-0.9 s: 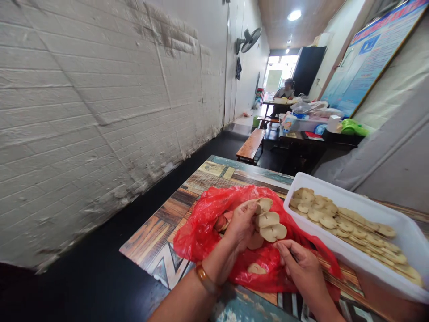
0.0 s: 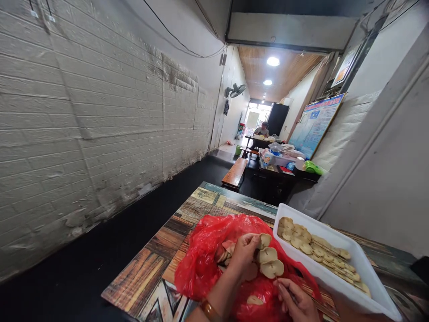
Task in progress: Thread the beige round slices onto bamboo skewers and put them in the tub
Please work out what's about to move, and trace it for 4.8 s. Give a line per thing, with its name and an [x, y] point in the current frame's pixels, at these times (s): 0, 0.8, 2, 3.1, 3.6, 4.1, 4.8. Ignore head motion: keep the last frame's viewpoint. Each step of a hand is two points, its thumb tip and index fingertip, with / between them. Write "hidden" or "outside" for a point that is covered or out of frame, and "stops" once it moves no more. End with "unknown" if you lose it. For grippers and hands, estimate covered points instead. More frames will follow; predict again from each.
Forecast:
bamboo skewer with beige slices: [270, 265] [284, 281] [288, 280] [292, 277] [284, 249] [276, 256] [266, 266]
beige round slice: hidden hidden hidden [257, 247] [254, 228] [246, 223] [243, 221]
right hand: [278, 284]/[273, 287] [288, 308]/[283, 310] [300, 306]/[284, 306] [304, 305]/[289, 303] [287, 263]/[280, 264] unknown

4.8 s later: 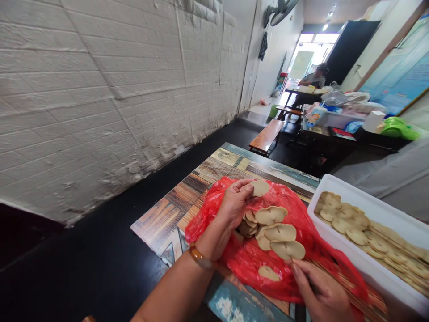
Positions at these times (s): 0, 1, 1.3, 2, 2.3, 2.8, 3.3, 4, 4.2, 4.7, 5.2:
beige round slice: [259, 188] [260, 188] [260, 188] [263, 190] [261, 190] [260, 190] [260, 191] [263, 192] [260, 192] [264, 192] [266, 194]
left hand: [255, 185]/[253, 183] [256, 187]/[254, 183] [257, 187]/[254, 183] [261, 191]/[257, 187] [260, 190]/[254, 189] [261, 190]/[255, 189] [261, 191]/[255, 188] [262, 192]/[256, 190] [261, 191]/[256, 190] [262, 194]/[256, 191] [264, 196]/[258, 193]

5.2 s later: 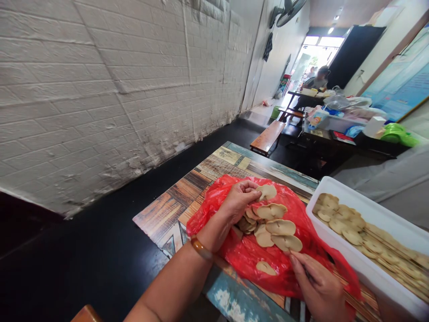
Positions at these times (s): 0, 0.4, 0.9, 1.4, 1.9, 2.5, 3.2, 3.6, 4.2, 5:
bamboo skewer with beige slices: [284, 236] [283, 236] [279, 231] [278, 232] [280, 234] [281, 233] [276, 235] [280, 233] [278, 234] [278, 228]
left hand: [265, 193]/[259, 190] [267, 194]/[261, 192] [264, 187]/[260, 190] [263, 187]/[259, 189] [266, 191]/[262, 193] [262, 186]/[265, 192] [269, 192]/[269, 197] [270, 193]/[269, 198] [270, 194]/[267, 199] [274, 198]/[273, 197]
right hand: [295, 261]/[287, 256] [294, 261]/[286, 257] [293, 256]/[280, 252] [291, 254]/[280, 252] [290, 259]/[282, 255] [290, 259]/[283, 253] [285, 259]/[278, 257] [289, 258]/[282, 255] [288, 261]/[281, 256] [286, 255]/[279, 251]

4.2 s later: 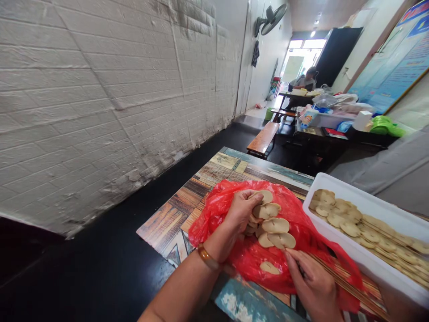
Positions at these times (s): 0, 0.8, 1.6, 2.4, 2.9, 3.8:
bamboo skewer with beige slices: [278, 233] [278, 228] [277, 223] [274, 225] [275, 224] [279, 216]
beige round slice: [264, 197] [264, 192] hidden [261, 191] [262, 190] [267, 184]
right hand: [289, 259]/[283, 255] [287, 253]/[281, 250] [287, 250]/[280, 250] [283, 251]/[279, 258] [286, 249]/[280, 257] [292, 244]/[285, 248]

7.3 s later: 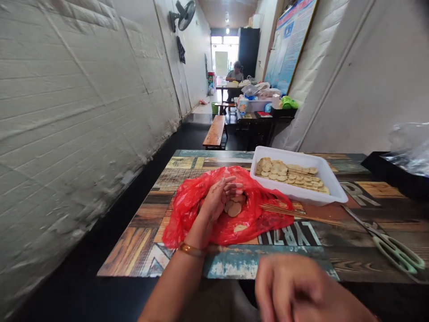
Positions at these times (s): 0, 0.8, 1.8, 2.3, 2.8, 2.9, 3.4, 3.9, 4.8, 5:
thin bamboo skewer: hidden hidden hidden hidden [261, 225] [267, 222] [278, 289] [272, 232] [277, 223] [277, 222]
bunch of bamboo skewers: [295, 214] [295, 214] [296, 218] [300, 217] [304, 215] stops
left hand: [226, 179]/[236, 179] [229, 226]/[232, 220] [231, 230]/[232, 223] [258, 229]/[257, 237] [218, 233]/[218, 242] [219, 239]/[219, 246] [238, 252]/[230, 264] [237, 218]/[240, 218] [239, 196]/[237, 199] [238, 191]/[239, 194]
right hand: [289, 320]/outside [283, 211]/[279, 213] [282, 215]/[280, 216] unknown

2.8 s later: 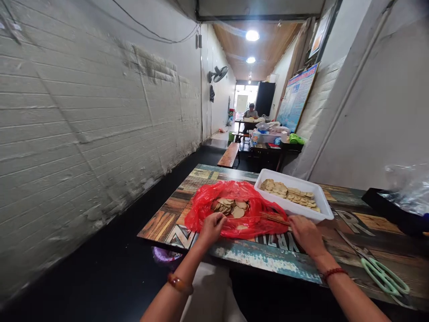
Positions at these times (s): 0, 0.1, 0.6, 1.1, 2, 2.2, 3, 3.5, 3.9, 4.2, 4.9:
thin bamboo skewer: [258, 217] [263, 217] [265, 259] [267, 231] [271, 223] [272, 222] [266, 214] [267, 217] [269, 220] [264, 211] [261, 211]
left hand: [226, 217]/[225, 225] [226, 220]/[226, 227] [239, 227]/[233, 235] [241, 212]/[243, 214] [245, 199]/[243, 202] [244, 195]/[245, 197] [251, 197]/[252, 197] [246, 192]/[244, 194] [246, 191]/[244, 192] stops

